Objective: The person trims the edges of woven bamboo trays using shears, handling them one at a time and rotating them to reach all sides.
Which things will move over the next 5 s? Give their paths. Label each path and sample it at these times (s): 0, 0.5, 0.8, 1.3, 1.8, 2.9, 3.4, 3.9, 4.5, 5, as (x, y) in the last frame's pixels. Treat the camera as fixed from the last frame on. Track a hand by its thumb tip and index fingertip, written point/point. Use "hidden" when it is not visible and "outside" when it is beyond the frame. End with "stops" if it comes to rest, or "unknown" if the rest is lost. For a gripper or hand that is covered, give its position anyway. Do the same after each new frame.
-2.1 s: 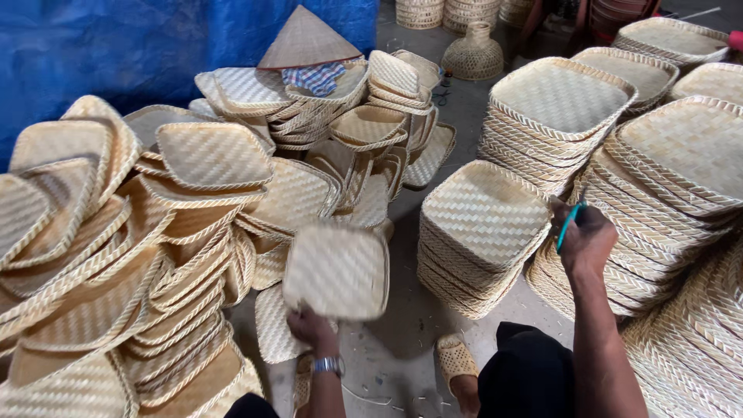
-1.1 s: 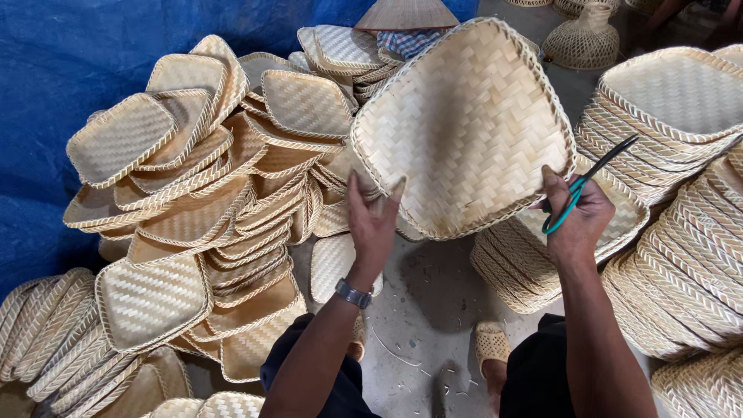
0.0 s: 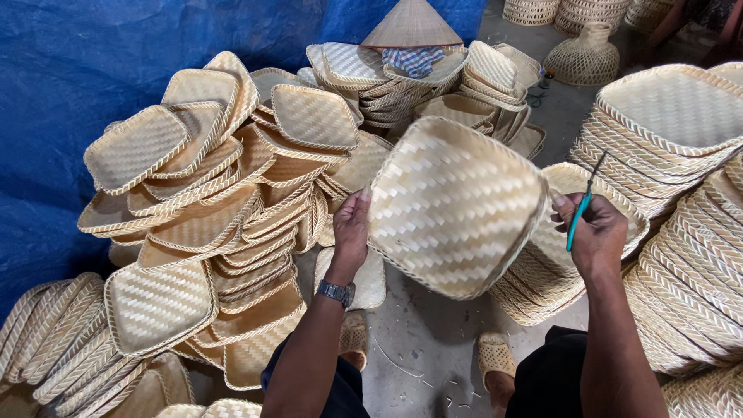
teal-handled shears: (583, 204) (549, 230) (600, 227) (629, 261) (611, 260) (468, 294) (454, 292) (458, 292) (509, 247) (549, 227)
square woven bamboo tray: (456, 209) (447, 228) (507, 194) (579, 206) (571, 210) (578, 212) stops
square woven bamboo tray: (298, 147) (298, 147) (298, 147) (298, 147) (298, 147) (298, 147) (299, 147) (266, 155) (355, 187) (441, 191)
left hand: (366, 192)/(377, 189) (362, 189)/(375, 186) (353, 191)/(364, 190) (371, 196)/(378, 198) (369, 197)/(374, 196) (292, 197)/(293, 199) (279, 142)/(274, 147) (227, 136)/(205, 135) (281, 177)/(280, 159) (357, 198)/(351, 180)
right hand: (558, 198)/(562, 203) (537, 234)/(545, 238) (594, 229)/(601, 233) (616, 254)/(627, 270) (598, 251)/(594, 264) (472, 303)/(484, 300) (462, 300)/(474, 292) (463, 304)/(480, 295) (492, 238)/(498, 245) (524, 223)/(519, 225)

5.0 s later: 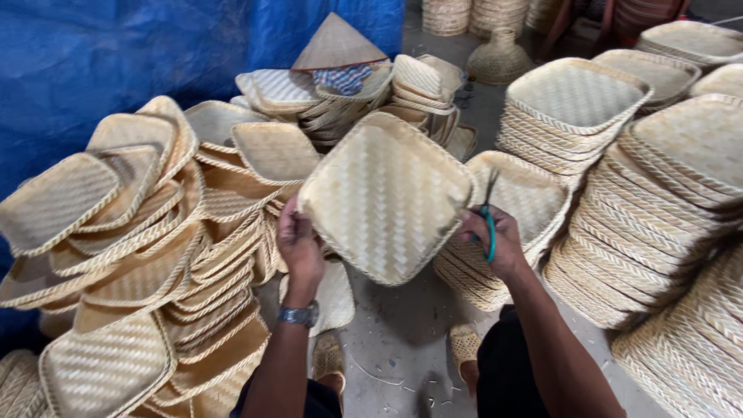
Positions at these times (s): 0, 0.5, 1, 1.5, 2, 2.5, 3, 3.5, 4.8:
teal-handled shears: (488, 217) (498, 209) (499, 176) (490, 169) (493, 183) (492, 181) (482, 189) (502, 180) (456, 207)
square woven bamboo tray: (385, 197) (395, 183) (385, 161) (375, 173) (370, 173) (369, 170) (365, 177) (359, 179) (360, 191)
left hand: (305, 216)/(297, 199) (310, 210)/(301, 191) (296, 212)/(281, 189) (302, 212)/(282, 187) (298, 215)/(274, 192) (288, 216)/(260, 187) (287, 217)/(262, 189) (281, 215)/(256, 187) (404, 246)/(394, 222)
right hand: (465, 217)/(462, 219) (471, 212)/(473, 215) (472, 181)/(475, 182) (463, 172)/(466, 168) (460, 201)/(464, 183) (459, 214)/(474, 203) (453, 219)/(467, 211) (484, 189)/(474, 184) (440, 211)/(442, 207)

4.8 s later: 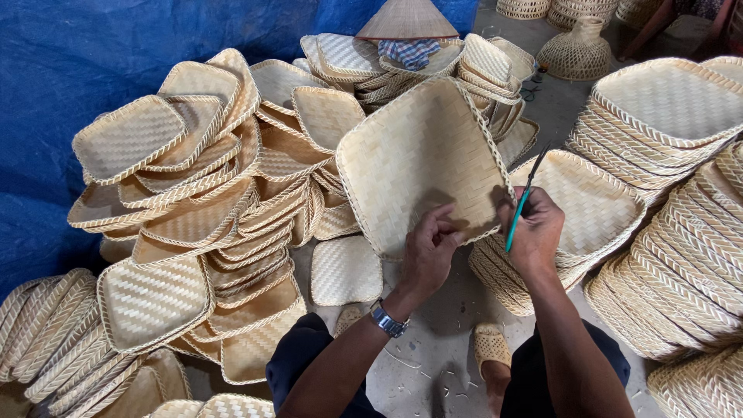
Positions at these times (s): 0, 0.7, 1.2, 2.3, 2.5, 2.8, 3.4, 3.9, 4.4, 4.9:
teal-handled shears: (522, 201) (562, 190) (488, 235) (460, 237) (527, 203) (533, 217) (478, 248) (443, 232) (433, 246) (429, 242)
square woven bamboo tray: (425, 170) (467, 116) (385, 96) (432, 124) (429, 167) (440, 208) (435, 176) (451, 178) (442, 173) (443, 169)
left hand: (461, 233)/(453, 207) (427, 219)/(427, 219) (353, 179)/(364, 172) (365, 186)/(373, 177) (363, 189)/(371, 183) (365, 196)/(375, 191) (381, 203)/(385, 184) (389, 214)/(394, 194) (383, 216)/(385, 195) (383, 215)/(382, 197)
right hand: (503, 202)/(506, 199) (537, 175)/(534, 187) (464, 232)/(493, 226) (453, 248)/(472, 241) (493, 208)/(522, 186) (504, 210)/(520, 207) (493, 261)/(447, 254) (477, 236)/(410, 260) (467, 249)/(407, 276) (465, 246)/(405, 275)

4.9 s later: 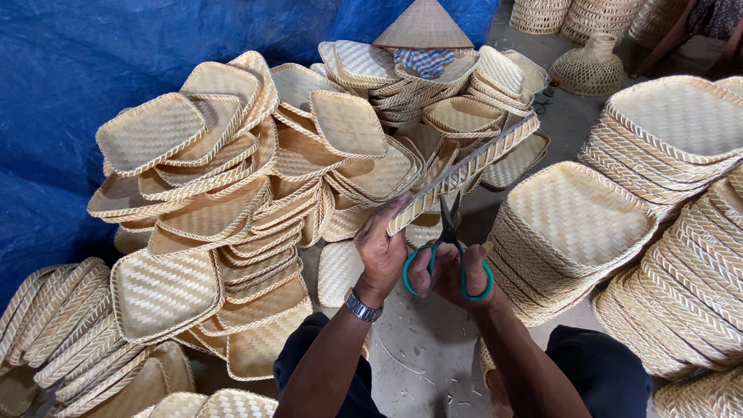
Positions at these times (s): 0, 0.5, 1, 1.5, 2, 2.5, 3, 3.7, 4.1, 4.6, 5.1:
teal-handled shears: (448, 244) (443, 241) (486, 264) (539, 222) (530, 227) (544, 223) (556, 218) (570, 209) (588, 205) (583, 196) (580, 194)
square woven bamboo tray: (464, 173) (463, 173) (446, 187) (443, 179) (433, 238) (451, 262) (460, 262) (469, 229) (447, 200) (434, 185) (440, 187)
left hand: (402, 216)/(402, 197) (402, 217)/(402, 197) (387, 199)/(386, 186) (364, 187)/(354, 171) (413, 200)/(394, 165) (402, 197)/(400, 176) (388, 200)/(394, 185) (512, 328)/(517, 272) (388, 202)/(386, 183) (343, 184)/(354, 165) (339, 184)/(354, 166)
right hand: (484, 249)/(422, 276) (468, 249)/(422, 272) (484, 285)/(459, 277) (514, 222)/(506, 228) (509, 232)/(509, 237) (518, 232)/(519, 235) (531, 227)/(530, 226) (546, 205)/(546, 221) (560, 207)/(563, 204) (549, 202)/(545, 195) (545, 198)/(549, 184)

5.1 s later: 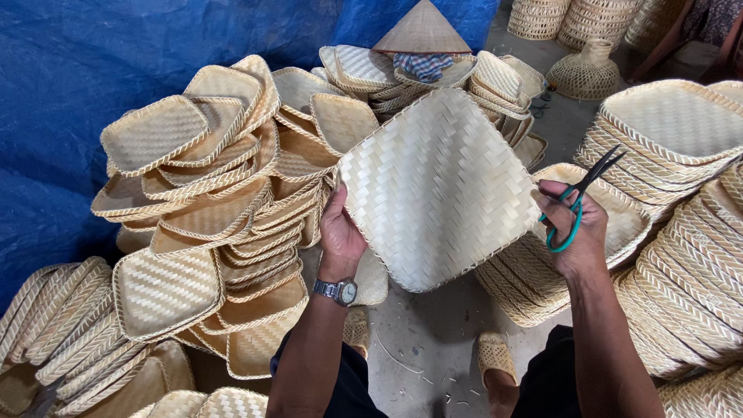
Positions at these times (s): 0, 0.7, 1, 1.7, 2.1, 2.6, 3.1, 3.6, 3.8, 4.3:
teal-handled shears: (575, 195) (555, 204) (552, 210) (596, 216) (599, 222) (594, 235) (546, 256) (548, 248) (556, 245) (568, 212)
square woven bamboo tray: (438, 189) (431, 189) (456, 190) (498, 180) (509, 174) (496, 211) (456, 247) (455, 245) (463, 243) (465, 230)
left hand: (339, 186)/(354, 169) (446, 245)/(458, 241) (474, 270)/(500, 255) (397, 206)/(409, 200) (400, 207)/(409, 195) (424, 210)/(389, 170) (418, 200)/(389, 168) (388, 199)/(387, 169) (391, 205)/(393, 177) (399, 202)/(409, 193)
right hand: (541, 199)/(544, 185) (540, 192)/(525, 206) (527, 203)/(528, 221) (570, 207)/(568, 220) (569, 211)/(571, 226) (572, 228)/(576, 234) (532, 252)/(541, 250) (531, 246)/(540, 248) (540, 240)/(550, 244) (549, 201)/(549, 201)

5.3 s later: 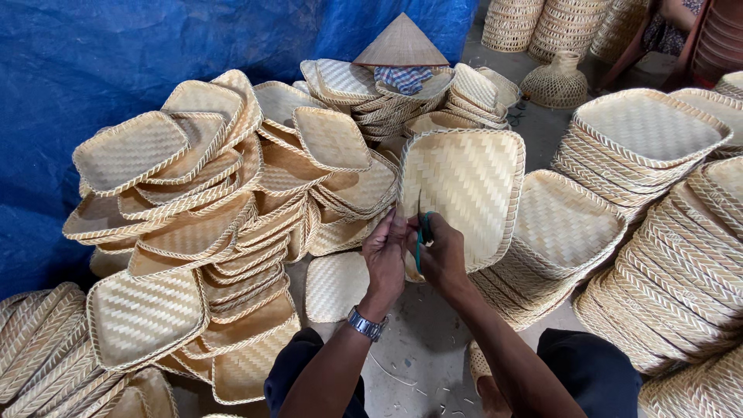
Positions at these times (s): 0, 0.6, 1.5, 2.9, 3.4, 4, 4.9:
teal-handled shears: (420, 230) (423, 231) (396, 226) (512, 210) (516, 215) (533, 218) (607, 231)
square woven bamboo tray: (461, 202) (422, 162) (437, 168) (420, 170) (418, 176) (438, 181) (556, 202)
left hand: (398, 219)/(405, 207) (344, 207)/(353, 195) (350, 206)/(357, 197) (324, 201)/(330, 186) (331, 202)/(339, 191) (345, 208)/(350, 204) (389, 215)/(394, 210)
right hand: (411, 232)/(416, 223) (428, 242)/(444, 228) (406, 238)/(421, 232) (487, 213)/(500, 221) (493, 210)/(500, 217) (511, 217)/(516, 223) (594, 235)/(605, 246)

